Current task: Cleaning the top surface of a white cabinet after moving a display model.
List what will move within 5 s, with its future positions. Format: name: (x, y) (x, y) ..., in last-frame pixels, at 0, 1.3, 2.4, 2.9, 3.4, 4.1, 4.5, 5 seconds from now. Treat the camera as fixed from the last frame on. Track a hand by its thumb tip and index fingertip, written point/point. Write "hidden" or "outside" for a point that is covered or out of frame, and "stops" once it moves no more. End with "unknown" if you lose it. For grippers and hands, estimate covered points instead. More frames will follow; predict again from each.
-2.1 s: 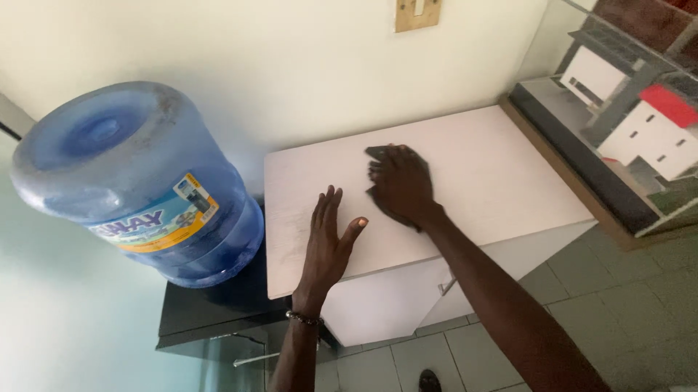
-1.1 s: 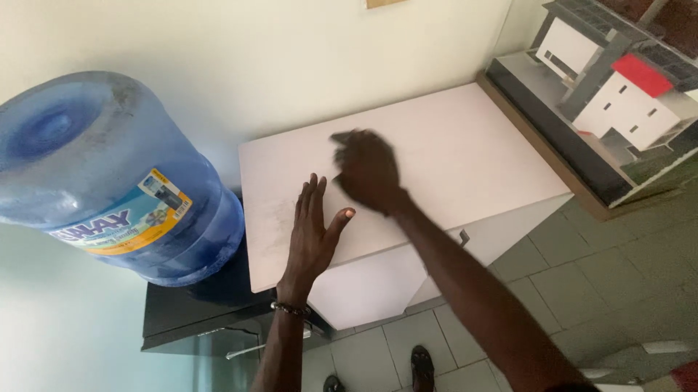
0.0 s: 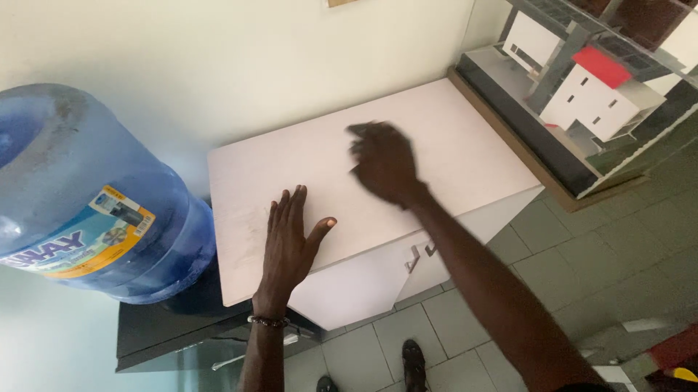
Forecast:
dark grey cleaning cloth: (381, 159) (395, 131) (445, 174) (438, 115) (447, 114) (507, 183) (500, 188) (436, 163)
left hand: (333, 222)/(301, 190) (338, 226)/(303, 192) (410, 210)/(396, 184) (412, 210)/(395, 185) (411, 210)/(397, 187) (415, 209)/(395, 185) (385, 197)/(385, 210) (362, 209)/(348, 198)
right hand: (358, 159)/(355, 145) (370, 133)/(372, 127) (416, 171)/(421, 138) (417, 107)/(427, 88) (425, 105)/(434, 87) (486, 177)/(489, 150) (476, 174)/(487, 151) (411, 163)/(416, 155)

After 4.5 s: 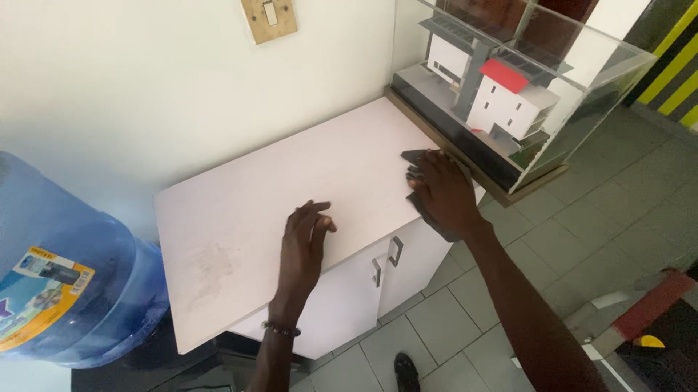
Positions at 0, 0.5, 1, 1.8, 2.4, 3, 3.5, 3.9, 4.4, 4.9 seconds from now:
dark grey cleaning cloth: (437, 191) (377, 176) (298, 231) (325, 181) (290, 246) (249, 230) (209, 303) (217, 248) (175, 307) (180, 312)
left hand: (327, 216)/(331, 229) (307, 231)/(295, 222) (294, 233)/(272, 210) (303, 236)/(276, 209) (259, 250)/(239, 230) (156, 286)/(165, 269) (90, 323)/(133, 288) (92, 351)/(134, 304) (74, 378)/(112, 338) (87, 357)/(124, 324)
right hand: (414, 181)/(420, 158) (353, 179)/(358, 171) (277, 254)/(274, 210) (298, 184)/(304, 159) (270, 277)/(253, 252) (225, 250)/(208, 220) (196, 341)/(174, 317) (182, 260)/(175, 230) (137, 341)/(133, 294) (150, 339)/(140, 309)

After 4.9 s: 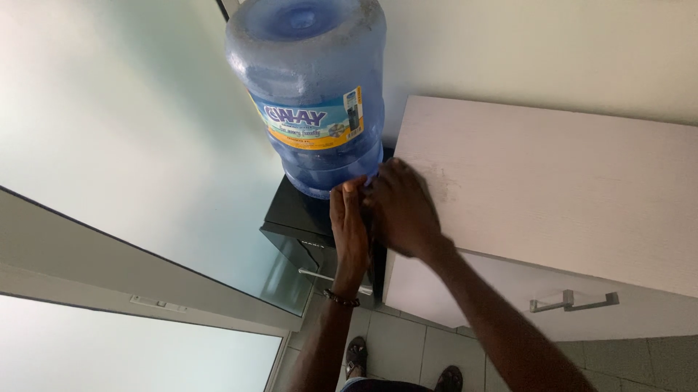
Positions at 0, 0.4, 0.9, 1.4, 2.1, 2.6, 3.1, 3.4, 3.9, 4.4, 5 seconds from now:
dark grey cleaning cloth: (397, 203) (413, 171) (439, 164) (438, 177) (442, 178) (425, 156) (410, 118) (466, 124) (480, 137) (426, 124) (576, 155)
left hand: (345, 186)/(363, 181) (412, 208)/(396, 150) (418, 168)/(420, 137) (460, 210)/(461, 165) (456, 188)/(452, 146) (444, 169)/(436, 133) (445, 126)/(418, 91) (500, 141)/(483, 102) (492, 150)/(503, 118) (447, 127)/(440, 101) (594, 169)/(602, 145)
right hand: (369, 204)/(375, 179) (403, 149)/(402, 139) (437, 164)/(436, 148) (453, 182)/(457, 162) (543, 212)/(581, 185) (541, 213)/(573, 193) (541, 211)/(574, 192) (538, 213)/(572, 196) (545, 220)/(573, 197) (594, 227)/(623, 215) (589, 221)/(622, 210)

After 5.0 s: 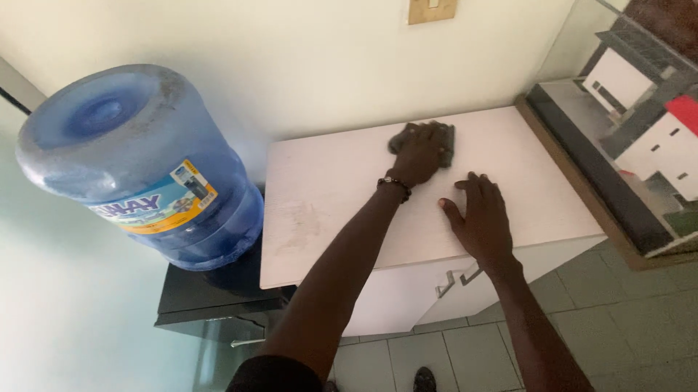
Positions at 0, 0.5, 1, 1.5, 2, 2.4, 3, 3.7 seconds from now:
dark grey cleaning cloth: (424, 145) (378, 152) (398, 135) (480, 125) (473, 139) (407, 144) (394, 165) (490, 181)
left hand: (441, 153)/(439, 131) (397, 159)/(384, 137) (418, 138)/(407, 112) (501, 133)/(508, 112) (485, 152)/(500, 131) (426, 150)/(428, 127) (415, 172)/(413, 147) (474, 234)/(475, 201)
right hand: (442, 201)/(462, 183) (446, 201)/(464, 181) (446, 200)/(465, 181) (446, 202)/(473, 175) (446, 202)/(465, 183) (447, 206)/(467, 187) (477, 181)/(480, 170) (479, 188)/(500, 167)

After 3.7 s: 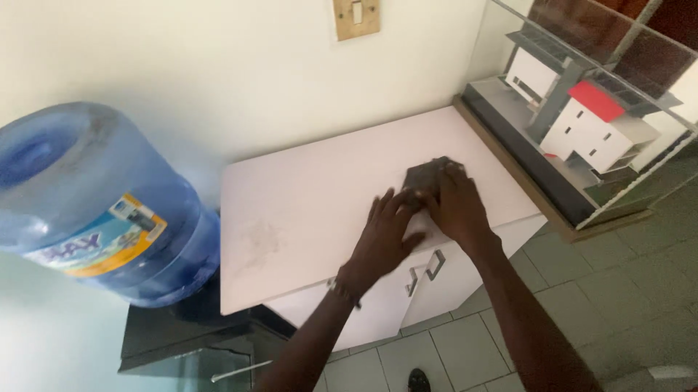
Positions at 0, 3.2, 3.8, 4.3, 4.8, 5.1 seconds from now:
dark grey cleaning cloth: (433, 183) (334, 231) (373, 242) (439, 199) (283, 237) (276, 276)
right hand: (423, 191)/(440, 169) (307, 241)/(314, 205) (356, 251)/(350, 220) (418, 196)/(433, 168) (256, 249)/(261, 211) (255, 294)/(245, 255)

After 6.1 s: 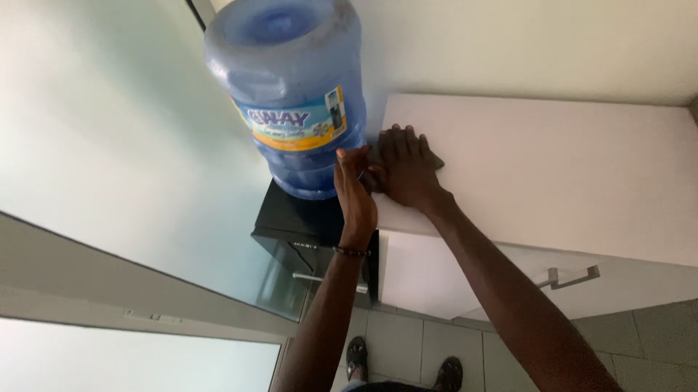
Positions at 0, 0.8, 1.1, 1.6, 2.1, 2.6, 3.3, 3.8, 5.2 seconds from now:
dark grey cleaning cloth: (401, 163) (419, 228) (479, 226) (649, 233) (696, 242) outside (574, 193) (534, 238) (456, 228)
left hand: (339, 157)/(362, 149) (410, 179)/(405, 179) (438, 187)/(432, 184) (429, 186)/(428, 183) (484, 213)/(482, 209) (528, 225)/(526, 221) (520, 211)/(518, 205) (514, 214)/(508, 185) (440, 177)/(445, 171)
right hand: (375, 167)/(387, 133) (393, 240)/(392, 207) (466, 226)/(460, 199) (631, 223)/(652, 200) (686, 248)/(694, 227) (673, 202)/outside (541, 204)/(568, 170) (520, 251)/(523, 222) (439, 247)/(446, 214)

